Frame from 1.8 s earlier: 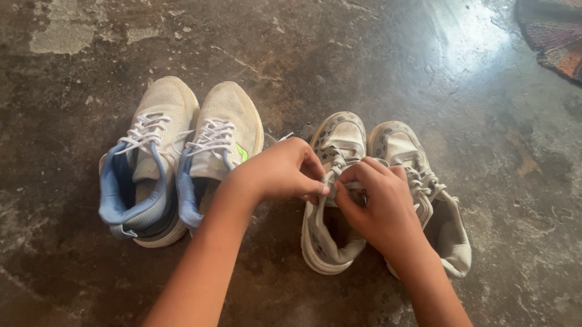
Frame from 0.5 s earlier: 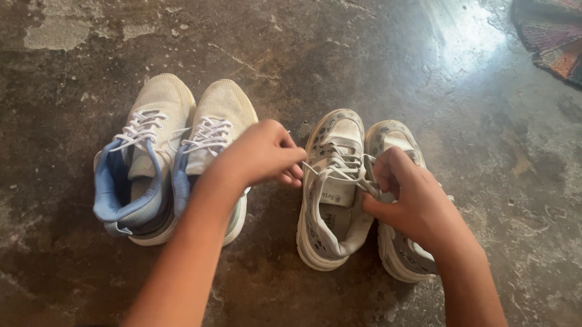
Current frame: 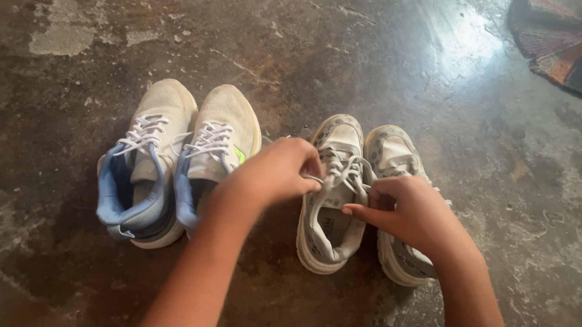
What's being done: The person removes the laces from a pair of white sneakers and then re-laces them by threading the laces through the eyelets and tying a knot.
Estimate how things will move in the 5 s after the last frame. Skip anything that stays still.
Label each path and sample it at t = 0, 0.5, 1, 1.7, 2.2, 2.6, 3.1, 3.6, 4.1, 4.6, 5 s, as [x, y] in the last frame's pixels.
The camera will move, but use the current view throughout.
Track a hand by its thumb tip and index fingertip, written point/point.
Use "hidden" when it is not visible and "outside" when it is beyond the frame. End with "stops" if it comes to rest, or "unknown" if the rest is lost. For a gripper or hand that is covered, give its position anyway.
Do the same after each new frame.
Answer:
grey and white patterned sneaker: [332, 193] [331, 193] [332, 193] [334, 190] [337, 192] [335, 178] [333, 181] [331, 183] [337, 183] stops
left hand: [316, 184]/[318, 170] [254, 134]/[259, 121] [295, 160]/[291, 161] [320, 196]/[311, 156] [321, 195]/[314, 163] [369, 176]/[354, 164] [341, 194]/[344, 187] [345, 192]/[345, 190] [348, 197]/[348, 190] [332, 183]/[346, 180] [324, 181]/[345, 181]
right hand: [346, 211]/[381, 216] [360, 210]/[389, 221] [362, 210]/[387, 219] [345, 211]/[335, 216] [331, 224]/[335, 202] [359, 201]/[371, 186] [363, 201]/[366, 180] [360, 206]/[356, 156] [371, 214]/[360, 160] [363, 215]/[360, 174] [437, 238]/[452, 186]

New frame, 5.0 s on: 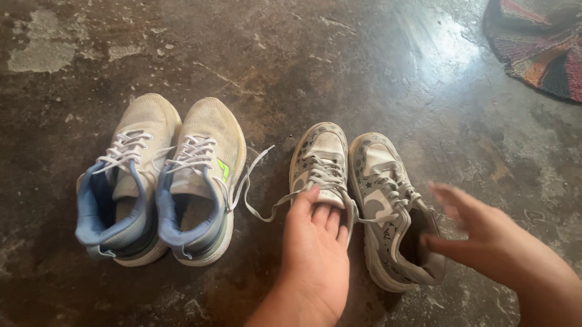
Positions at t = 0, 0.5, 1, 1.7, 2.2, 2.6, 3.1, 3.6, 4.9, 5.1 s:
white sneaker with blue lining: [127, 180] [127, 180] [127, 180] [127, 180] [127, 180] [127, 180] [127, 180] [127, 180] [186, 177] [191, 176]
white sneaker with blue lining and green logo: [200, 181] [200, 181] [200, 181] [200, 181] [200, 181] [200, 181] [200, 181] [200, 181] [247, 173] [251, 172]
grey and white patterned sneaker: [320, 189] [318, 195] [318, 195] [318, 195] [318, 195] [318, 195] [318, 195] [318, 195] [310, 181] [314, 178]
grey and white patterned sneaker: [394, 211] [390, 204] [385, 199] [385, 199] [389, 200] [386, 199] [390, 202] [390, 204] [368, 184] [372, 181]
left hand: [307, 190]/[330, 188] [334, 205]/[333, 203] [378, 284]/[389, 238] [377, 268]/[381, 252] [374, 264]/[382, 252] [384, 259]/[390, 244] [373, 250]/[379, 240] [342, 198]/[336, 176] [186, 150]/[151, 151] [194, 149]/[154, 150]
right hand: [422, 241]/[435, 189] [422, 217]/[424, 208] [405, 234]/[383, 225] [390, 224]/[381, 221] [415, 238]/[403, 208] [413, 212]/[414, 203] [435, 201]/[435, 194] [423, 218]/[420, 188] [395, 200]/[396, 175] [401, 200]/[402, 177]

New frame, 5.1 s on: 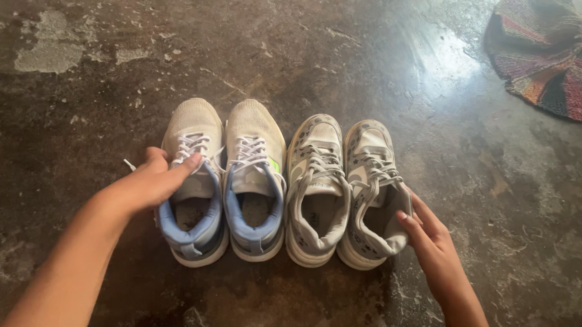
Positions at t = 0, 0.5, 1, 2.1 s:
left hand: [199, 156]/[157, 154] [203, 151]/[158, 150] [258, 153]/[234, 115] [215, 149]/[194, 135]
right hand: [402, 214]/[403, 190] [404, 211]/[405, 188] [372, 200]/[380, 161] [395, 187]/[401, 153]

